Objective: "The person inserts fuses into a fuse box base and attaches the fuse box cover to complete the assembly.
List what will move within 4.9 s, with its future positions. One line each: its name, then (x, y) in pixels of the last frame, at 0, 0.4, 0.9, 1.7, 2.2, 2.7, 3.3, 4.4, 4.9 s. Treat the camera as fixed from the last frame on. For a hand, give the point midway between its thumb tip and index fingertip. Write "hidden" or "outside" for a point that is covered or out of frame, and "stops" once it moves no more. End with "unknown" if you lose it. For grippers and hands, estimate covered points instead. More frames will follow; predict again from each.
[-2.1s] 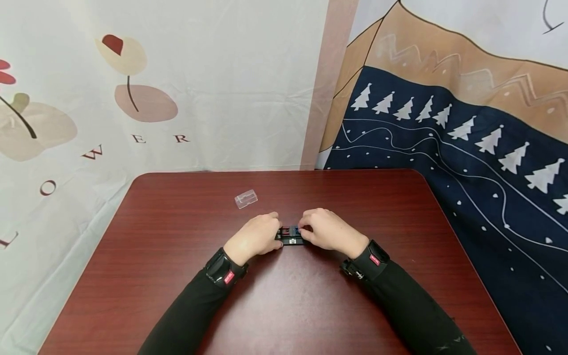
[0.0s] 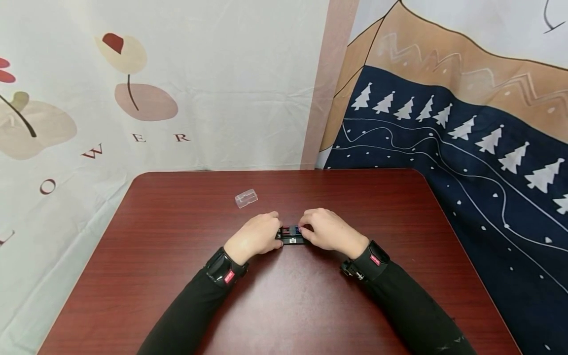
left hand: (280, 241) (281, 241) (279, 241) (280, 242) (279, 242) (279, 241) (279, 237) (278, 235) (269, 208)

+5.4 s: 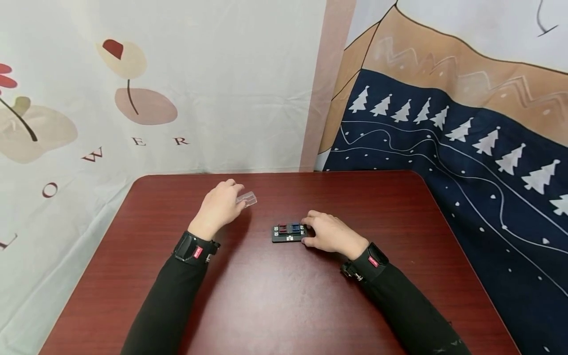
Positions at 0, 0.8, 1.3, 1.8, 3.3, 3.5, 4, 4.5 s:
clear plastic fuse box cover: (247, 200) (246, 200) (245, 200) (251, 198) (286, 219) (288, 221) (290, 223) (291, 225)
left hand: (244, 196) (241, 201) (239, 204) (243, 202) (280, 222) (281, 224) (283, 227) (284, 228)

